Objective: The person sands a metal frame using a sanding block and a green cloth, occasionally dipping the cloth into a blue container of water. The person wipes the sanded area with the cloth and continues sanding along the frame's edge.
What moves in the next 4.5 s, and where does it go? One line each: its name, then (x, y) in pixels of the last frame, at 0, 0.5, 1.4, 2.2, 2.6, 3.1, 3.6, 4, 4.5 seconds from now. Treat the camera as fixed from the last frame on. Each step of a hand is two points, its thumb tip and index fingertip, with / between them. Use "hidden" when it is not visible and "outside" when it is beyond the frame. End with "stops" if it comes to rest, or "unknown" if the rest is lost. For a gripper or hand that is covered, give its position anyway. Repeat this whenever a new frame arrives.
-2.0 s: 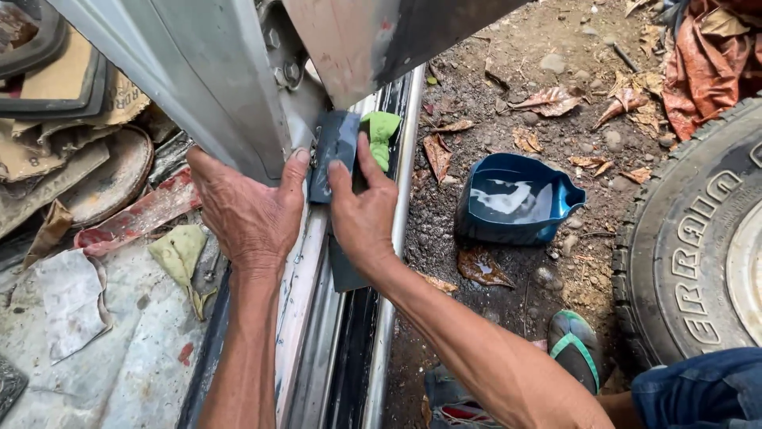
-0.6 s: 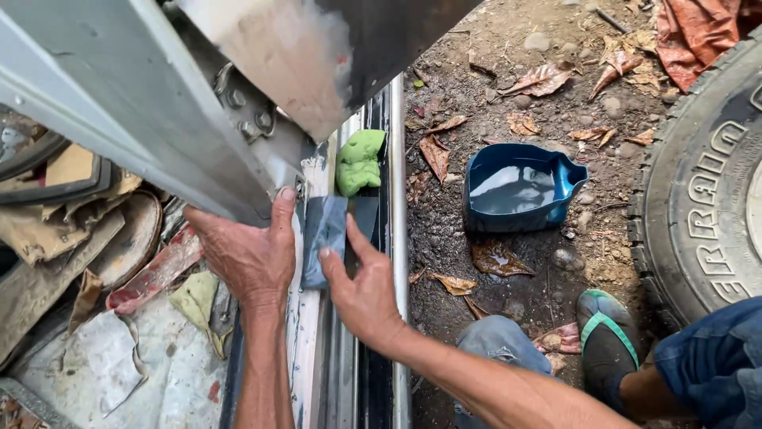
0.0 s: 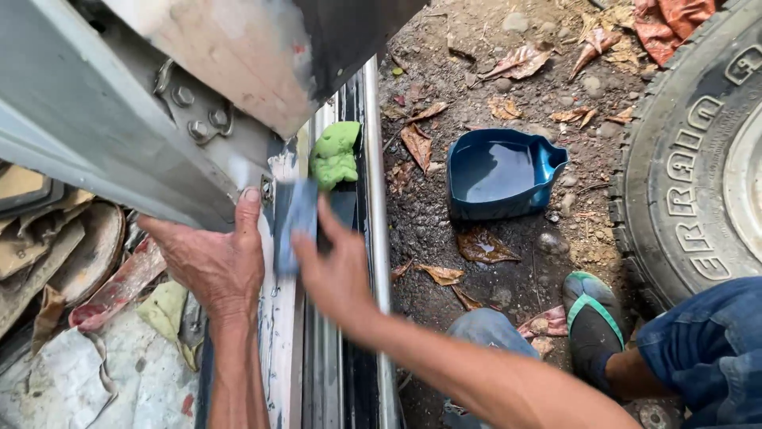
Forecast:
sanding block wrapped in dark sandpaper: (296, 226) (288, 195) (284, 209) (293, 188) (289, 194) (289, 234) (294, 182) (304, 226) (299, 237)
right hand: (296, 238)/(306, 197) (289, 205)/(308, 169) (284, 220)/(294, 182) (297, 196)/(317, 160) (288, 206)/(312, 169) (291, 244)/(304, 208) (302, 189)/(313, 164) (298, 220)/(314, 198) (304, 232)/(294, 201)

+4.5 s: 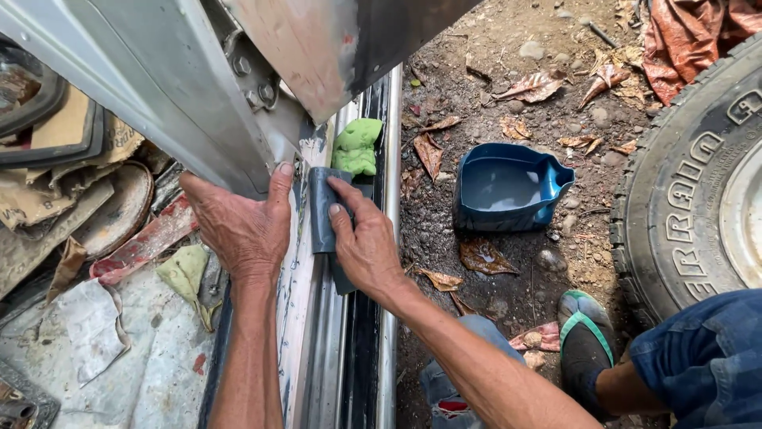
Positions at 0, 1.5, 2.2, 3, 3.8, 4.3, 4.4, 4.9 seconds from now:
sanding block wrapped in dark sandpaper: (331, 211) (334, 161) (321, 206) (319, 166) (321, 193) (324, 191) (327, 152) (321, 209)
right hand: (337, 206)/(329, 177) (330, 160)/(333, 132) (318, 208)/(319, 168) (320, 159)/(311, 139) (314, 190)/(308, 165) (318, 186)/(314, 166) (323, 152)/(320, 127) (317, 212)/(311, 184)

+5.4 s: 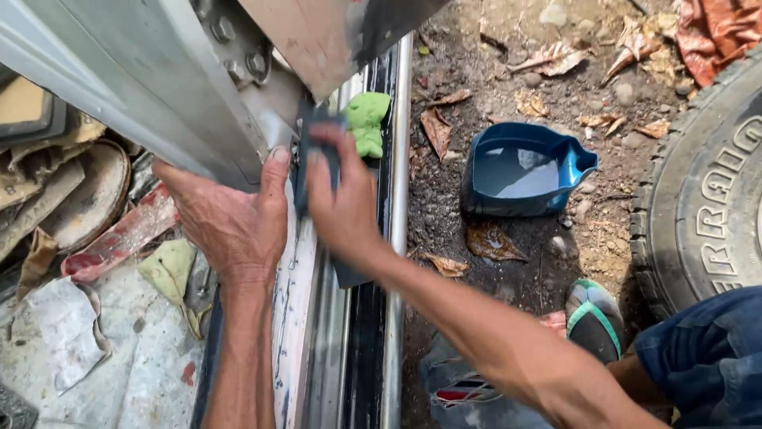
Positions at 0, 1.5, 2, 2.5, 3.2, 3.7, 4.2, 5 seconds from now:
sanding block wrapped in dark sandpaper: (319, 162) (326, 146) (315, 226) (331, 155) (500, 156) (537, 176) (541, 183) hidden
green cloth: (366, 123) (366, 123) (366, 123) (366, 123) (366, 123) (369, 112) (392, 124) (536, 143)
left hand: (277, 146)/(177, 148) (281, 148)/(179, 154) (279, 146)/(189, 152) (289, 152)/(190, 151) (302, 199)/(242, 201) (389, 127)/(338, 99) (386, 137)/(384, 110) (516, 159)/(507, 151)
right hand: (316, 162)/(312, 134) (323, 140)/(321, 111) (312, 227)/(310, 195) (333, 148)/(327, 121) (486, 136)/(477, 130) (519, 167)/(510, 149) (522, 178)/(505, 175) (540, 154)/(530, 131)

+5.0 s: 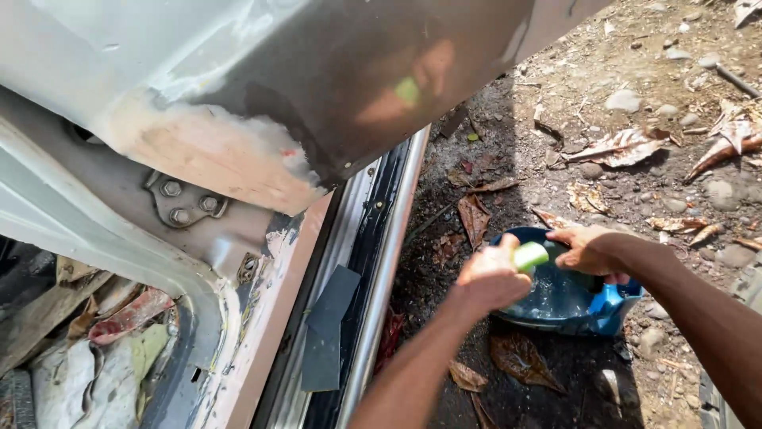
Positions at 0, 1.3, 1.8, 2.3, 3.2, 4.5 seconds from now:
sanding block wrapped in dark sandpaper: hidden (262, 257) (248, 305) (260, 260) (253, 326) (222, 342)
green cloth: (527, 256) outside (217, 421) outside (203, 420) (191, 427)
left hand: (512, 268)/(508, 256) outside/(236, 416) outside/(236, 403) outside/(219, 415) outside/(213, 410) outside/(210, 411)
right hand: (555, 263)/(550, 233) (257, 260)/(288, 229) (243, 309)/(271, 272) (253, 264)/(284, 231) (244, 338)/(294, 288) (207, 348)/(253, 302)

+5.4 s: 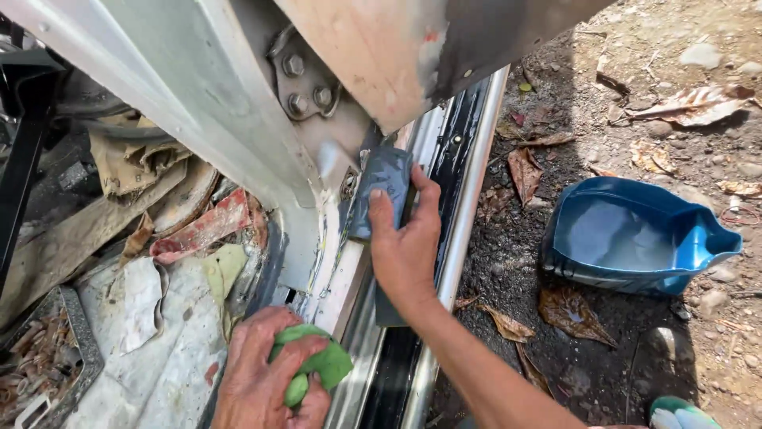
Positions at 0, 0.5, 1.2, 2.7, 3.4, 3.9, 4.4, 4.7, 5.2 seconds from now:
sanding block wrapped in dark sandpaper: (381, 195) (355, 269) (351, 268) (381, 232) (378, 243) (386, 206) (384, 191) (377, 193) (367, 218)
left hand: (310, 381)/(321, 348) (323, 376)/(325, 349) (320, 378)/(323, 348) (299, 353)/(286, 344) (310, 368)/(303, 361) (322, 381)/(314, 355) (306, 364)/(297, 354) (302, 367)/(292, 353) (320, 375)/(316, 355)
right hand: (379, 199)/(409, 168) (347, 279)/(384, 240) (346, 272)/(381, 225) (377, 240)/(407, 203) (363, 270)/(396, 218) (379, 228)/(427, 179) (372, 220)/(411, 167) (370, 225)/(406, 179) (355, 240)/(397, 181)

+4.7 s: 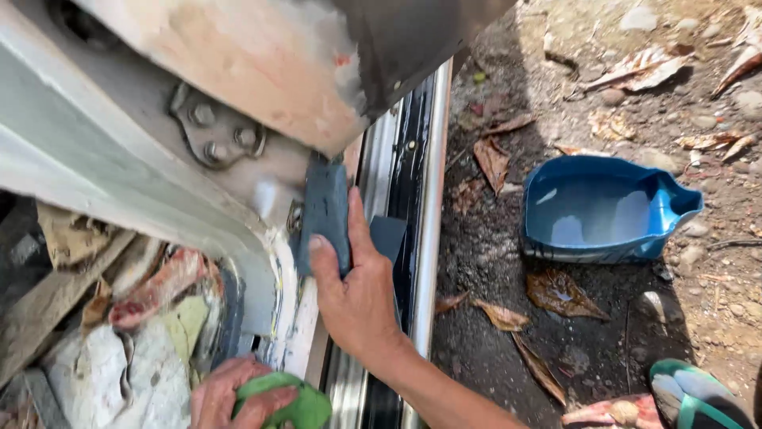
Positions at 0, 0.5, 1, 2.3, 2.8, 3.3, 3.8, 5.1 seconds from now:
sanding block wrapped in dark sandpaper: (325, 214) (316, 244) (322, 249) (310, 252) (313, 205) (314, 257) (323, 232) (273, 367)
green cloth: (283, 402) (288, 395) (295, 392) (294, 386) (298, 386) (296, 386) (292, 388) outside
left hand: (290, 401)/(276, 389) (305, 409)/(297, 389) (321, 408)/(304, 387) (316, 407)/(305, 382) (311, 408)/(308, 381) (323, 402)/(309, 382) (310, 407)/(303, 381) outside
right hand: (322, 249)/(354, 195) (307, 269)/(341, 200) (308, 282)/(346, 211) (301, 281)/(340, 215) (302, 232)/(337, 164) (300, 281)/(337, 214) (312, 254)/(333, 191) (320, 356)/(248, 354)

